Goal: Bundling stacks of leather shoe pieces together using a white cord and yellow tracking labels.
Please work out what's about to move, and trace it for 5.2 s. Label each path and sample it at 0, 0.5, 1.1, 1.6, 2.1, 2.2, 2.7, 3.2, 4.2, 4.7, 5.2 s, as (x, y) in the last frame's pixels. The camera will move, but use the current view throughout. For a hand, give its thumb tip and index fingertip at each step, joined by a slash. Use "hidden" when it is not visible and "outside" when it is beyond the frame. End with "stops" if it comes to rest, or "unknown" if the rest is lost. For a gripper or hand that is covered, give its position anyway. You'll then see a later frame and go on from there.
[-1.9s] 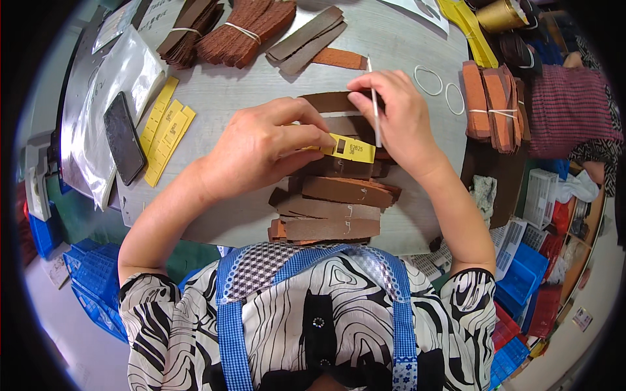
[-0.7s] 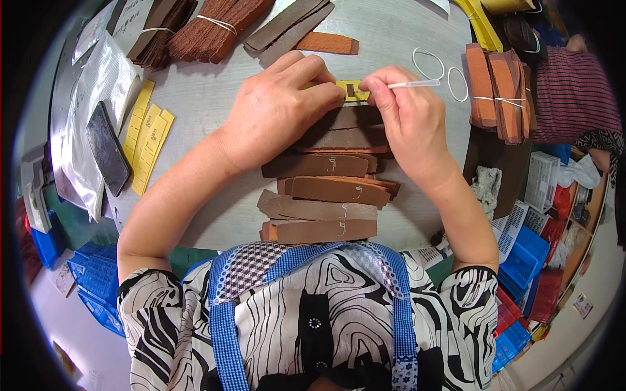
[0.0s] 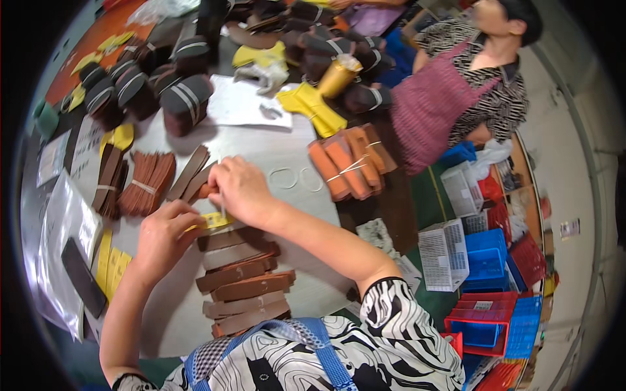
yellow marking template with window: (211, 222) (195, 210) (190, 215) (197, 191) (225, 219) (225, 219) (227, 218) (246, 243) (222, 207) (224, 207) (231, 213)
thin white marking pen: (222, 200) (232, 195) (271, 189) (263, 205) (283, 190) (279, 191) (260, 200) (225, 166) (283, 190) (253, 187) (235, 153)
dark brown leather strip: hidden (199, 181) (219, 203) (216, 223) hidden hidden hidden hidden (232, 242) stops
orange-backed brown leather strip: (203, 191) (203, 191) (203, 191) (203, 191) (203, 191) (203, 191) (203, 191) (193, 178) hidden hidden hidden
left hand: (195, 236)/(197, 228) (184, 218)/(184, 208) (183, 227)/(182, 213) (192, 204)/(194, 194) (212, 231)/(216, 220) (214, 232)/(218, 220) (217, 231)/(220, 221) (230, 251)/(233, 241) (207, 217)/(215, 208) (214, 217)/(216, 207) (218, 225)/(219, 217)
right hand: (211, 197)/(214, 186) (227, 194)/(219, 189) (251, 189)/(244, 186) (249, 209)/(244, 203) (263, 189)/(257, 194) (259, 191)/(253, 200) (234, 208)/(240, 210) (217, 162)/(211, 156) (265, 183)/(257, 182) (229, 197)/(234, 198) (210, 164)/(207, 167)

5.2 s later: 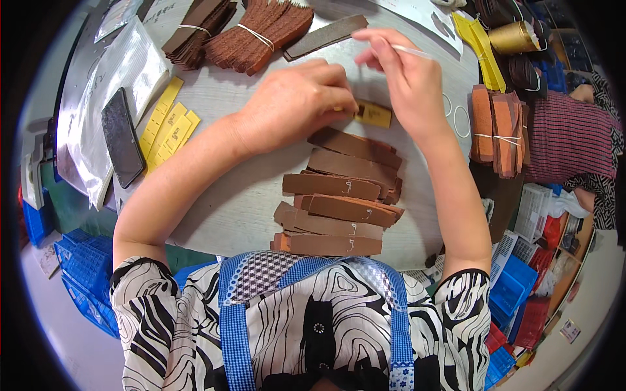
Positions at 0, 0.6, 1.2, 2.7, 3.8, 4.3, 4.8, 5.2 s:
yellow marking template with window: (362, 111) (361, 165) (351, 90) (358, 120) (359, 89) (356, 89) (357, 90) (371, 126)
thin white marking pen: (403, 49) (376, 66) (441, 121) (356, 37) (437, 95) (409, 84) (405, 75) (411, 97)
gray-brown leather strip: (326, 36) (320, 54) hidden hidden (357, 145) stops
gray-brown leather strip: hidden (336, 34) (336, 34) (316, 43) hidden hidden hidden (371, 142)
left hand: (338, 117)/(345, 109) (337, 170)/(347, 162) (324, 92)/(339, 86) (335, 121)/(344, 114) (337, 102)/(347, 91) (337, 103)/(348, 91) (338, 101)/(346, 93) (345, 127)/(356, 117)
right hand: (365, 44)/(356, 46) (348, 63)/(355, 56) (422, 99)/(407, 88) (346, 33)/(340, 27) (435, 76)/(411, 61) (376, 76)/(372, 83) (373, 73)/(369, 85) (424, 89)/(406, 85)

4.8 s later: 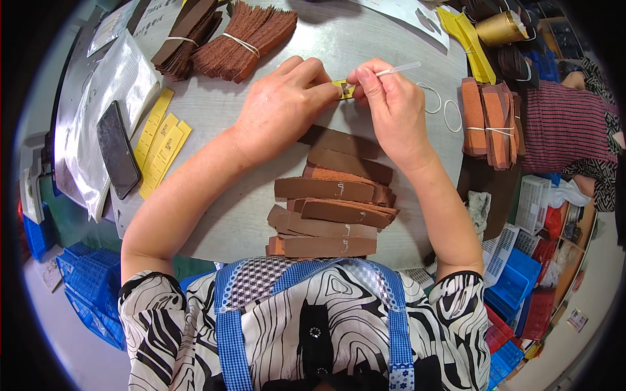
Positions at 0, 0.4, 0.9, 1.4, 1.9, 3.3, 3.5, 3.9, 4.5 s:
yellow marking template with window: (342, 90) (358, 125) (339, 73) (336, 80) stops
thin white marking pen: (389, 71) (397, 94) (404, 119) (397, 115) (378, 147) (415, 173) (414, 171) (387, 196) (389, 178)
stack of brown leather strips: (335, 201) (335, 201) (335, 201) (341, 205) (352, 200) (363, 209) (368, 204) (343, 176) (339, 218)
gray-brown leather strip: hidden (362, 141) (350, 126) (338, 110) hidden hidden hidden hidden hidden
left hand: (324, 103)/(332, 94) (333, 128)/(343, 118) (301, 94)/(319, 65) (312, 262)/(351, 196) (310, 228)/(343, 158) (337, 193)/(345, 174) (340, 193)/(346, 172) (317, 181)/(313, 147) (318, 210)/(334, 187)
right hand: (356, 72)/(354, 84) (410, 85)/(391, 81) (379, 109)/(371, 97) (363, 118)/(359, 102) (349, 155)/(347, 142) (397, 160)/(382, 154) (396, 159)/(379, 154) (368, 189)/(373, 167) (361, 203)/(370, 189)

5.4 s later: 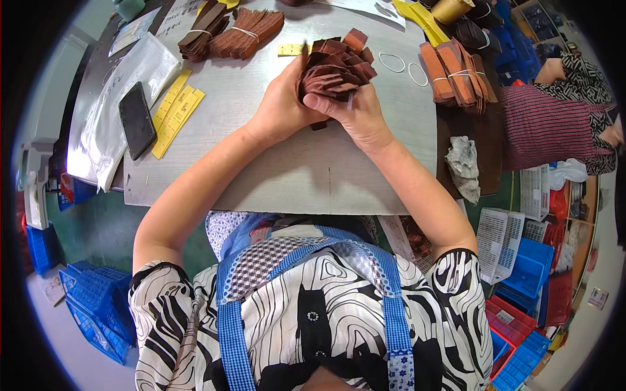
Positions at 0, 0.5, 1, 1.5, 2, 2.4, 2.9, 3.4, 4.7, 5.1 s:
thin white marking pen: (350, 100) (349, 96) (374, 77) (391, 65) (404, 57) (395, 77) (375, 94) (387, 92) (382, 95) (351, 140)
stack of brown leather strips: (333, 78) (333, 74) (339, 74) (338, 64) (313, 64) (326, 67) (320, 72) (314, 69) (338, 153) (330, 92)
white rubber band: (391, 62) (391, 62) (391, 62) (386, 64) (381, 66) (366, 76) (341, 85) (350, 81) hidden (326, 84)
left hand: (336, 110)/(328, 62) (338, 109)/(331, 60) (342, 105)/(333, 59) (344, 92)/(338, 54) (327, 86)/(324, 74) (338, 85)/(338, 71) (341, 94)/(338, 70) (331, 94)/(329, 63) (322, 128)/(324, 110) (333, 113)/(336, 85)
right hand: (304, 101)/(318, 55) (303, 95)/(316, 58) (315, 79)/(327, 53) (311, 72)/(316, 54) (371, 74)/(383, 60) (365, 74)/(365, 72) (339, 80)/(340, 80) (352, 79)/(348, 73) (382, 114)/(377, 124) (318, 153)/(330, 104)

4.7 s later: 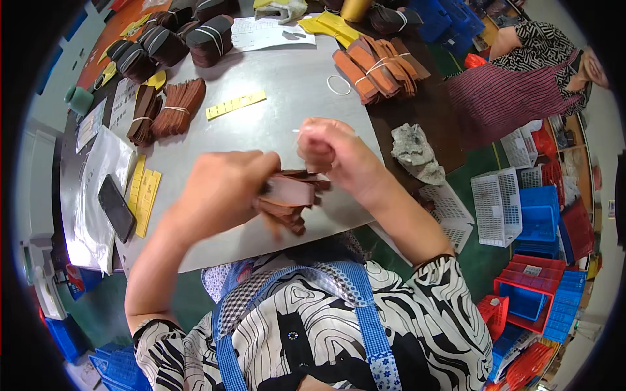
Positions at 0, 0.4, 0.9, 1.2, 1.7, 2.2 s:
thin white marking pen: (297, 130) (291, 178) (380, 92) (403, 70) (404, 52) (452, 170)
stack of brown leather strips: (282, 194) (266, 138) (280, 154) (311, 175) (344, 155) (392, 118)
white rubber band: hidden (253, 137) (274, 150) (304, 171) (344, 149) (391, 118)
banded bundle of orange leather strips: (379, 66) (379, 66) (379, 66) (380, 69) (374, 51) (377, 56)
left hand: (261, 176)/(257, 161) (274, 157)/(271, 129) (294, 169)/(285, 142) (321, 192)/(312, 164) (349, 164)/(339, 144) (394, 133)/(376, 115)
right hand: (302, 147)/(303, 157) (269, 198)/(260, 154) (344, 116)/(354, 74) (359, 100)/(382, 52) (366, 78)/(390, 35) (428, 167)/(437, 156)

